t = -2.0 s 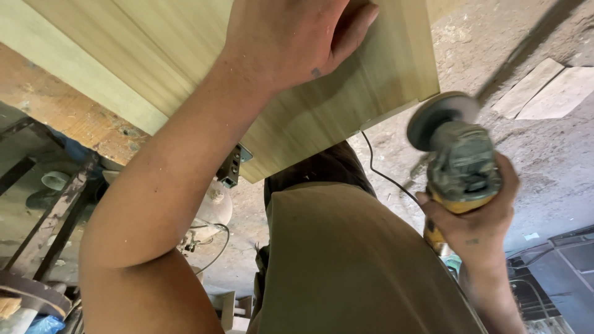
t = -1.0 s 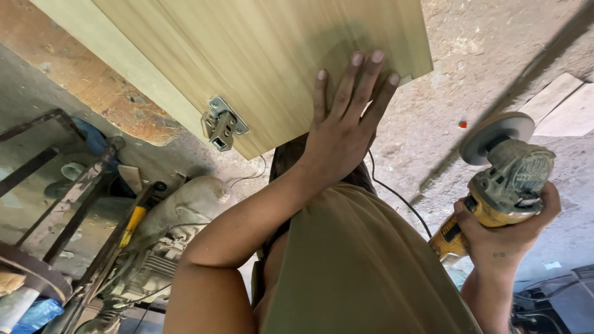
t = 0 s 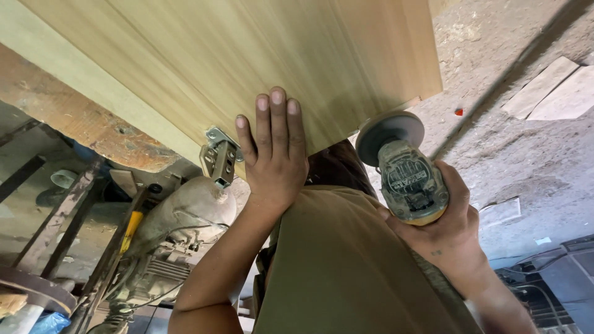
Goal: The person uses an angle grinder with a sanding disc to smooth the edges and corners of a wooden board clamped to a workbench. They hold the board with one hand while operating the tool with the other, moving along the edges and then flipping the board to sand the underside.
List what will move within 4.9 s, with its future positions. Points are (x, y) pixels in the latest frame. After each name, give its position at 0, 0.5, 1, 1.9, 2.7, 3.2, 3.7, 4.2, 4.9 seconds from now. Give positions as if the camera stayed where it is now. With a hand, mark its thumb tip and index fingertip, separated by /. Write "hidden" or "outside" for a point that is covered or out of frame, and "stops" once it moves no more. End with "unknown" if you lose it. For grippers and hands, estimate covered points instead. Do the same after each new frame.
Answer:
yellow angle grinder with sanding disc: (408, 180) (445, 168) (439, 171) (436, 175) (513, 191) (500, 204) (449, 185) (408, 178) (437, 170)
left hand: (290, 130)/(294, 105) (291, 129)/(294, 105) (290, 130)/(294, 105) (292, 125)/(293, 105) (390, 124)/(406, 93) (369, 134)/(394, 111) (305, 138)/(298, 99) (296, 124)/(298, 100) (295, 122)/(298, 101)
right hand: (380, 212)/(438, 168) (407, 200)/(480, 156) (406, 203)/(473, 157) (403, 209)/(473, 163) (466, 210)/(553, 192) (455, 219)/(537, 204) (412, 214)/(485, 174) (383, 211)/(441, 164) (405, 202)/(472, 157)

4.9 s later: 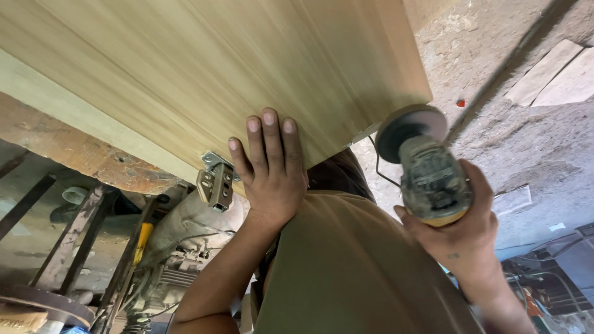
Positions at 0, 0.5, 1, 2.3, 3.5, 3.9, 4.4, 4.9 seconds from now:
yellow angle grinder with sanding disc: (432, 180) (435, 178) (429, 177) (479, 205) (443, 177) (438, 178) (462, 183) (494, 210)
left hand: (288, 141)/(289, 123) (288, 146)/(290, 122) (291, 142)/(290, 121) (343, 165)/(356, 146) (286, 151)/(289, 134) (289, 151)/(288, 135) (300, 159)/(297, 133) (362, 135)/(411, 119)
right hand: (402, 213)/(466, 167) (402, 212)/(469, 165) (396, 217)/(457, 165) (437, 230)/(519, 199) (405, 209)/(474, 164) (401, 213)/(468, 163) (421, 212)/(499, 172) (449, 226)/(528, 204)

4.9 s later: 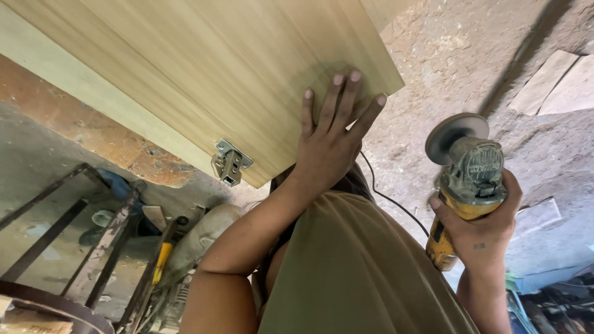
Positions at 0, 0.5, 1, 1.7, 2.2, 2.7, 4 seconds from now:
yellow angle grinder with sanding disc: (471, 180) (403, 163) (410, 154) (416, 154) (406, 160) (389, 168) (573, 237)
left hand: (348, 122)/(382, 99) (326, 135)/(293, 96) (302, 132)/(293, 98) (308, 131)/(293, 99) (309, 129)/(293, 98) (312, 140)/(296, 105) (337, 146)/(349, 122)
right hand: (434, 199)/(500, 171) (384, 197)/(432, 146) (385, 192)/(436, 138) (389, 193)/(442, 140) (389, 198)/(433, 142) (380, 204)/(414, 152) (522, 245)/outside

